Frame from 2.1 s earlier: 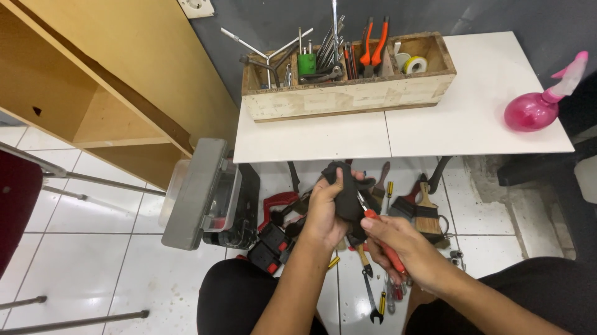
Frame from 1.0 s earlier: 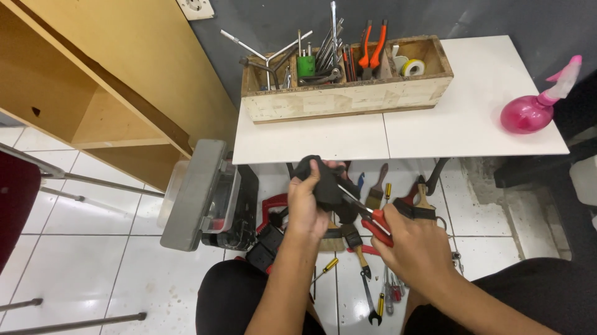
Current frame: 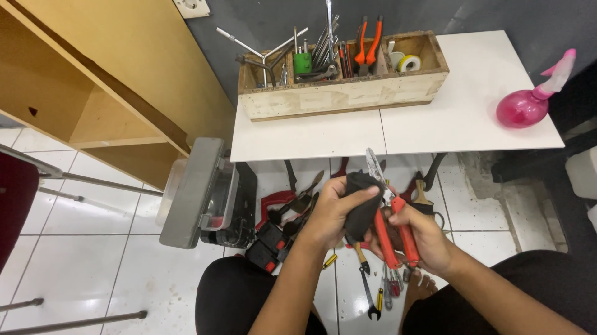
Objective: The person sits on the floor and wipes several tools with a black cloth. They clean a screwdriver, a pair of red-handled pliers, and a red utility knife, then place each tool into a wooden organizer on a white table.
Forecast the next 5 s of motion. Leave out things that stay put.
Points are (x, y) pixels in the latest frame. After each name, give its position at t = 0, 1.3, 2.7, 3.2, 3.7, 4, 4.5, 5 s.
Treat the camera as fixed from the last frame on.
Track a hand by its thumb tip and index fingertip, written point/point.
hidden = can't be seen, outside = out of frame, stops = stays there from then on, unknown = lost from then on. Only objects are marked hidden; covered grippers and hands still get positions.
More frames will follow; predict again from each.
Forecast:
black cloth: (361, 205) (366, 211) (370, 213) (368, 209) (364, 200) (363, 202) (384, 198) (387, 197)
red-handled pliers (snips): (389, 207) (389, 183) (419, 155) (380, 172) (360, 162) (359, 162) (346, 157) (372, 163)
left hand: (378, 190)/(379, 192) (388, 194)/(384, 192) (390, 189)/(390, 193) (383, 178)/(385, 187) (369, 168)/(373, 173) (370, 169)/(373, 172) (342, 168)/(353, 162) (364, 180)/(364, 154)
right hand: (391, 213)/(369, 244) (393, 198)/(390, 221) (410, 169)/(412, 179) (375, 194)/(384, 187) (356, 229)/(367, 190) (362, 222)/(359, 188) (408, 199)/(399, 183) (375, 189)/(393, 162)

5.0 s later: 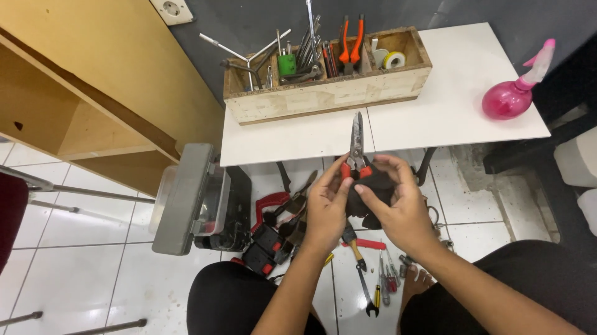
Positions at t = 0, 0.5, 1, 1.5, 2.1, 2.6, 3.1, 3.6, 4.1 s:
black cloth: (371, 195) (372, 193) (377, 186) (389, 173) (396, 162) (407, 161) (380, 181) (402, 161) (379, 185)
red-handled pliers (snips): (356, 162) (358, 164) (323, 171) (352, 202) (359, 206) (365, 202) (358, 194) stops
left hand: (349, 180)/(348, 154) (354, 181)/(351, 158) (313, 168)/(333, 161) (356, 216)/(362, 214) (349, 234)/(371, 217) (373, 229)/(379, 214) (356, 208)/(350, 192) (355, 207)/(349, 192) (356, 203)/(347, 188)
right hand: (359, 188)/(377, 160) (366, 175)/(368, 160) (380, 172)/(379, 159) (384, 156)/(389, 148) (388, 154)/(389, 149) (395, 153)/(396, 149) (369, 171)/(371, 166) (395, 151)/(398, 147) (366, 183)/(366, 178)

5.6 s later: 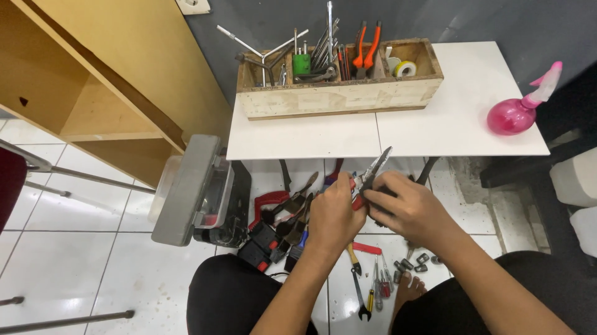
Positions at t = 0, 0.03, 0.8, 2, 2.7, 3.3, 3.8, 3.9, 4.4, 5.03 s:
black cloth: (381, 200) (382, 199) (393, 195) (391, 192) (395, 190) (378, 202) (396, 184) (387, 194) (387, 199) (394, 197)
red-handled pliers (snips): (363, 185) (363, 185) (366, 187) (365, 188) (364, 189) (361, 187) (363, 201) (359, 199) (362, 207) (363, 210)
left hand: (361, 203)/(351, 188) (362, 202)/(351, 188) (364, 206)/(353, 191) (356, 208)/(350, 192) (354, 210)/(350, 193) (366, 206)/(367, 201) (363, 228)/(394, 220) (360, 226)/(382, 217) (358, 233)/(395, 234) (357, 233)/(397, 235)
right hand: (365, 204)/(366, 197) (368, 201)/(369, 194) (378, 189)/(383, 183) (380, 181)/(386, 177) (385, 175)/(390, 171) (369, 200)/(367, 195) (395, 170)/(399, 166) (379, 200)/(383, 194) (371, 206)/(375, 201) (379, 195)/(381, 193)

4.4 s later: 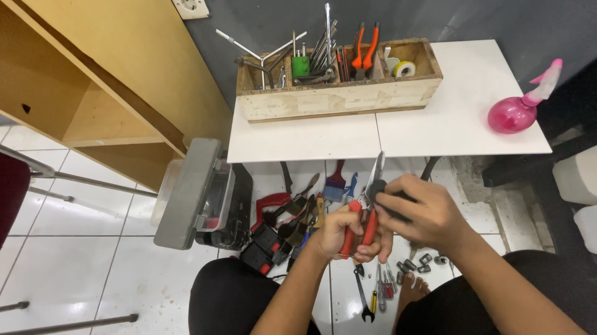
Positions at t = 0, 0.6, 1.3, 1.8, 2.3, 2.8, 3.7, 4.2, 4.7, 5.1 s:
black cloth: (387, 198) (394, 196) (395, 187) (385, 196) (378, 198) (397, 189) (390, 191) (395, 189) (385, 193) (373, 205)
red-handled pliers (snips): (363, 207) (364, 210) (367, 190) (365, 192) (363, 190) (368, 191) (365, 192) (365, 190) (351, 191) (346, 194)
left hand: (358, 233)/(396, 233) (358, 233)/(398, 235) (368, 206)/(351, 199) (366, 202)/(353, 197) (356, 206)/(350, 198) (365, 206)/(352, 198) (366, 207)/(351, 197) (368, 207)/(350, 198) (372, 192)/(371, 199) (360, 194)/(360, 205)
right hand: (371, 206)/(375, 201) (379, 195)/(381, 192) (383, 172)/(387, 170) (369, 191)/(375, 187) (365, 201)/(367, 195) (387, 172)/(390, 171) (378, 172)/(384, 171) (385, 169)/(391, 166) (383, 164)/(386, 166) (390, 168)/(382, 159)

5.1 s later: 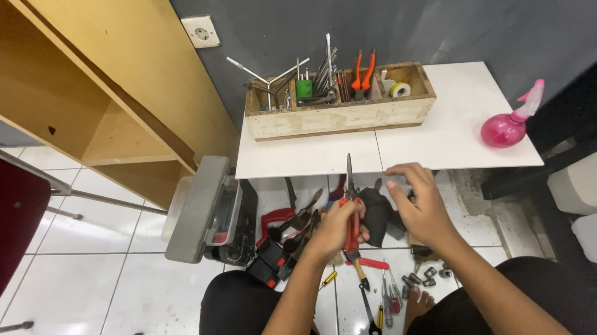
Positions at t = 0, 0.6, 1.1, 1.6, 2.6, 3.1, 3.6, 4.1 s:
black cloth: (376, 216) (374, 250) (348, 240) (341, 230) (353, 229) (342, 207) (337, 285) (336, 296)
red-handled pliers (snips): (351, 206) (364, 230) (387, 78) (359, 70) (361, 84) stops
left hand: (364, 206)/(364, 217) (384, 244)/(378, 240) (378, 228)/(340, 249) (365, 231)/(331, 235) (362, 231)/(341, 231) (342, 219)/(340, 195) (347, 279)/(344, 275) (341, 289)/(340, 285)
right hand: (391, 180)/(383, 173) (370, 226)/(366, 228) (389, 90)/(390, 82) (369, 85)/(360, 83) (390, 83)/(384, 89) (378, 194)/(385, 201) (379, 266)/(378, 268) (374, 283)/(385, 275)

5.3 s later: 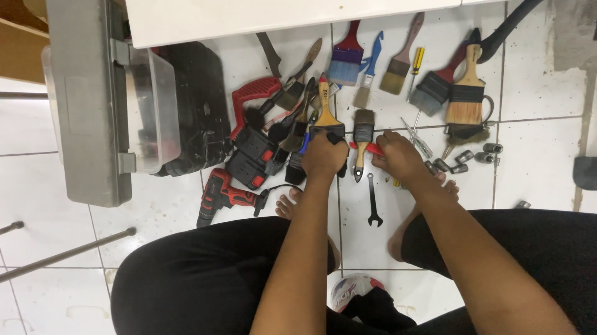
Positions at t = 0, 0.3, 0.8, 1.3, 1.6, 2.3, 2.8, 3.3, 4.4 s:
black cloth: (336, 151) (343, 150) (357, 137) (394, 252) (400, 237) (412, 193) (485, 163) (518, 165) (419, 197)
red utility knife: (368, 147) (382, 154) (404, 160) outside outside outside hidden (491, 327) outside
left hand: (338, 145)/(332, 140) (343, 143)/(337, 137) (353, 136)/(353, 114) (452, 276)/(407, 185) (419, 240)/(433, 215) (424, 194)/(437, 149) (403, 190)/(415, 141) (401, 172)/(417, 111) (388, 148)/(431, 146)
right hand: (375, 159)/(379, 146) (387, 158)/(384, 151) (419, 132)/(407, 127) (425, 243)/(410, 225) (454, 221)/(454, 158) (414, 257)/(402, 184) (497, 176)/(482, 138) (509, 162)/(573, 148) (378, 207)/(399, 176)

